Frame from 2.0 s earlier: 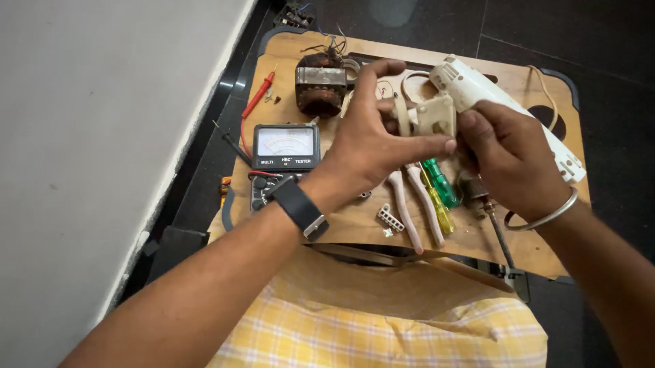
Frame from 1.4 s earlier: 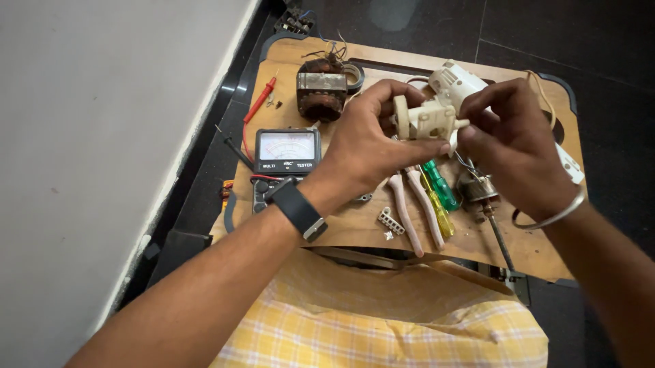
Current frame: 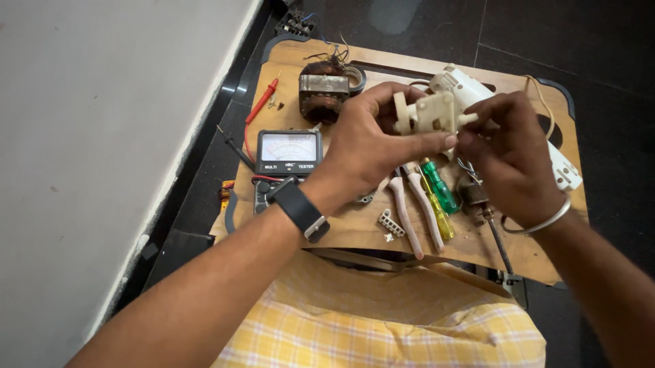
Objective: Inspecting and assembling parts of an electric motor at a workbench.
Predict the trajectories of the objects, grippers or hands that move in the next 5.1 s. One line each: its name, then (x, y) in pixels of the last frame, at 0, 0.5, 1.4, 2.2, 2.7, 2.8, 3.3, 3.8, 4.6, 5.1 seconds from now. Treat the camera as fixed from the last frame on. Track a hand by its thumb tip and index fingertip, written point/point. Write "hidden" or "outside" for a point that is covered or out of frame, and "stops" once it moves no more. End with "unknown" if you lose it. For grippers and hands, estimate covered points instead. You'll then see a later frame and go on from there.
cream plastic gearbox: (430, 113) (432, 123) (420, 116) (421, 121) (416, 114) (421, 122) (429, 140) (440, 146) (431, 152) (437, 145)
left hand: (447, 144)/(430, 105) (446, 157)/(434, 111) (435, 140)/(429, 128) (436, 153)/(426, 123) (436, 141)/(424, 115) (435, 152)/(420, 128) (444, 172)/(421, 147) (438, 168)/(425, 124) (435, 141)/(408, 129) (420, 114)/(402, 146)
right hand: (464, 127)/(473, 119) (467, 128)/(451, 143) (471, 130)/(461, 124) (459, 139)/(453, 168) (459, 125)/(437, 145) (464, 119)/(437, 142) (438, 155)/(435, 113) (439, 168)/(435, 133) (434, 170)/(427, 142) (449, 134)/(436, 127)

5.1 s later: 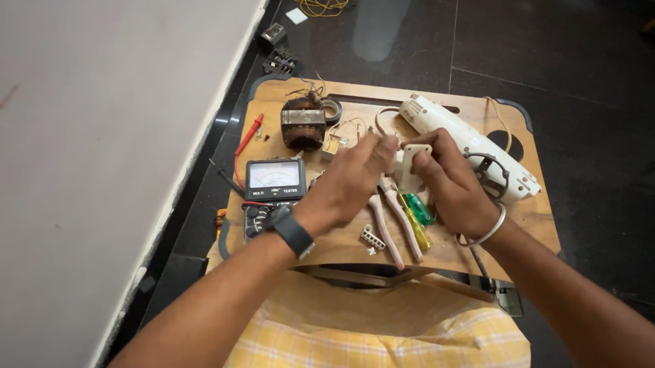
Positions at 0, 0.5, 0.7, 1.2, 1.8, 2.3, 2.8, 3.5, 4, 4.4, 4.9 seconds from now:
cream plastic gearbox: (410, 166) (415, 167) (409, 165) (411, 164) (411, 162) (409, 162) (409, 157) (410, 152) (414, 162) (420, 163) (439, 180)
left hand: (389, 140)/(380, 169) (404, 163)/(388, 139) (399, 158)/(392, 175) (397, 158)/(395, 148) (400, 162)/(398, 133) (399, 159)/(393, 142) (396, 155)/(390, 142) (402, 158)/(390, 148) (406, 150)/(394, 145) (398, 143)/(406, 145) (423, 174)/(422, 147)
right hand: (419, 156)/(409, 149) (425, 154)/(411, 159) (411, 175)/(412, 153) (405, 176)/(413, 149) (412, 168)/(411, 148) (402, 180)/(411, 153) (404, 179)/(411, 145) (417, 164)/(413, 140) (415, 162)/(413, 146) (498, 110)/(425, 135) (483, 118)/(430, 147)

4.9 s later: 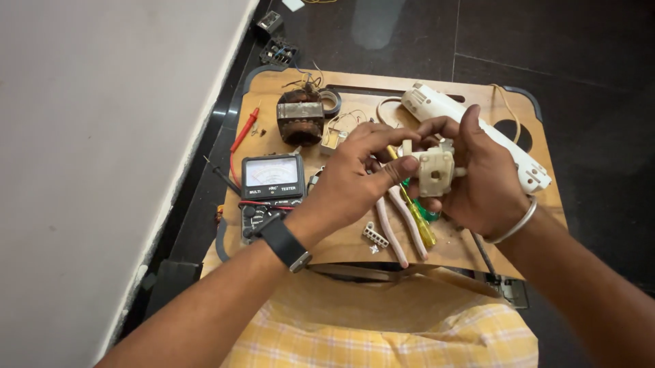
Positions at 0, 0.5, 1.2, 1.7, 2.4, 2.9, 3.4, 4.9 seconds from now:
left hand: (416, 166)/(415, 137) (423, 168)/(421, 151) (421, 160)/(422, 159) (415, 154)/(417, 148) (413, 153)/(411, 156) (428, 177)/(416, 132) (410, 149)/(411, 170) (409, 159)/(404, 142)
right hand: (479, 104)/(424, 137) (486, 114)/(440, 151) (473, 111)/(437, 144) (447, 140)/(435, 137) (439, 133)/(419, 144) (462, 116)/(415, 136) (433, 130)/(414, 150) (420, 136)/(425, 140)

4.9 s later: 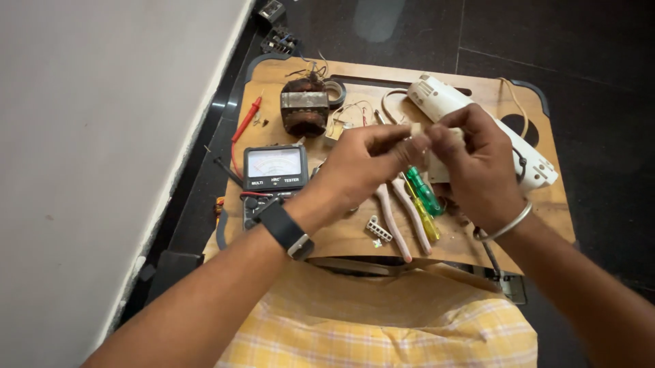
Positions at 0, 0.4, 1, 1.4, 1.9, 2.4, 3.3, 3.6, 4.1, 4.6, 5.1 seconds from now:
cream plastic gearbox: (436, 155) (439, 151) (436, 153) (430, 155) (408, 162) (365, 102) (300, 70) (290, 71) (308, 67) (336, 76) (258, 55)
small transformer with thin wires: (337, 130) (337, 130) (337, 130) (337, 130) (337, 130) (337, 130) (337, 130) (331, 140) (390, 121) (429, 102) (380, 127)
left hand: (421, 153)/(414, 136) (434, 163)/(416, 121) (431, 169)/(426, 129) (422, 164)/(420, 132) (409, 188)/(403, 149) (371, 114)/(361, 93) (304, 67)/(296, 60) (289, 66)/(285, 63) (306, 65)/(309, 63) (323, 71)/(337, 63) (254, 50)/(252, 49)
right hand: (433, 129)/(436, 134) (458, 115)/(436, 138) (457, 110)/(423, 142) (438, 128)/(428, 142) (400, 162)/(418, 141) (495, 97)/(497, 103) (377, 143)/(379, 132) (347, 146)/(351, 121) (413, 114)/(408, 113) (476, 106)/(468, 108) (408, 121)/(402, 127)

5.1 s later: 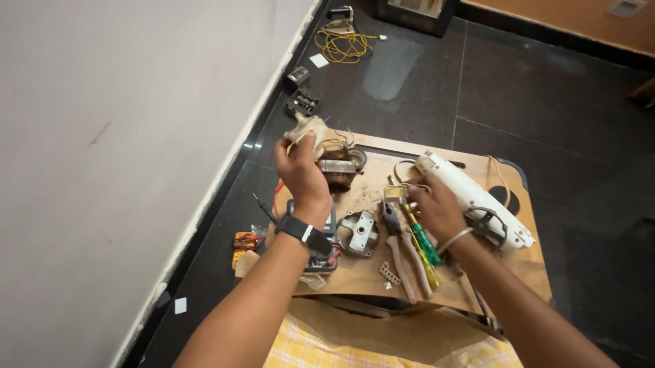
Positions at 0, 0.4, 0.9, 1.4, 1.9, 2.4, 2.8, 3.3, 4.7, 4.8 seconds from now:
cream plastic gearbox: (307, 135) (310, 136) (342, 149) (303, 144) (292, 142) (306, 144) (317, 145) (327, 147) (337, 152) (338, 153)
small transformer with thin wires: (395, 193) (374, 184) stops
dark metal cross-shaped motor end bracket: (486, 227) (486, 227) (486, 227) (486, 227) (486, 227) (486, 227) (476, 215) (472, 209) (465, 217) (465, 217)
left hand: (305, 133)/(301, 130) (306, 133)/(304, 130) (328, 141)/(352, 143) (299, 145)/(297, 136) (288, 141)/(284, 134) (301, 145)/(301, 134) (310, 146)/(311, 134) (321, 147)/(324, 135) (327, 150)/(331, 142) (330, 149)/(334, 140)
right hand: (414, 186)/(410, 190) (387, 181)/(389, 174) (474, 193)/(473, 182) (465, 216)/(462, 212) (495, 200)/(491, 202) (501, 223)/(511, 218) (486, 230)/(490, 216) (483, 220)/(485, 208) (437, 251)/(455, 235) (438, 251)/(454, 240)

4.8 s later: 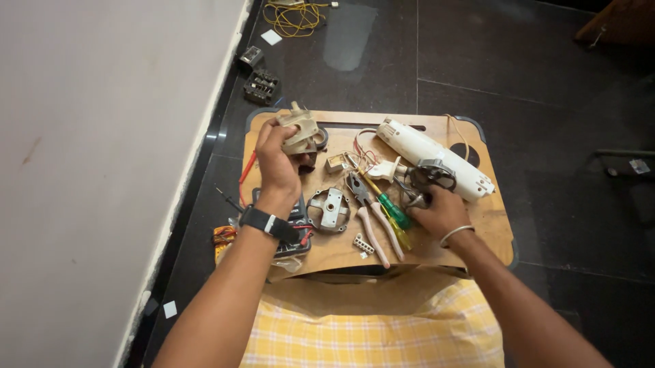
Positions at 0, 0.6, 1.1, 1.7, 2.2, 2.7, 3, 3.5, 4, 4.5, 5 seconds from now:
cream plastic gearbox: (299, 131) (302, 131) (303, 132) (308, 131) (322, 135) (349, 141) (352, 145) (351, 139) (348, 137) (347, 144) (357, 156)
dark metal cross-shaped motor end bracket: (434, 175) (434, 175) (434, 175) (430, 178) (429, 160) (417, 158) (413, 160) stops
motor rotor with steel shaft: (421, 202) (448, 216) (447, 213) (447, 212) (447, 212) hidden hidden hidden hidden hidden hidden
left hand: (289, 128)/(292, 119) (293, 128)/(297, 119) (295, 128)/(298, 119) (299, 129)/(302, 119) (319, 134)/(318, 123) (351, 154)/(341, 128) (360, 160)/(348, 128) (359, 154)/(342, 127) (333, 140)/(335, 126) (370, 169)/(349, 126) (379, 174)/(358, 135)
right hand: (412, 212)/(425, 199) (442, 231)/(446, 207) (444, 226)/(446, 203) (438, 180)/(446, 170) (428, 179)/(434, 172) (413, 190)/(420, 183) (408, 194)/(416, 187) stops

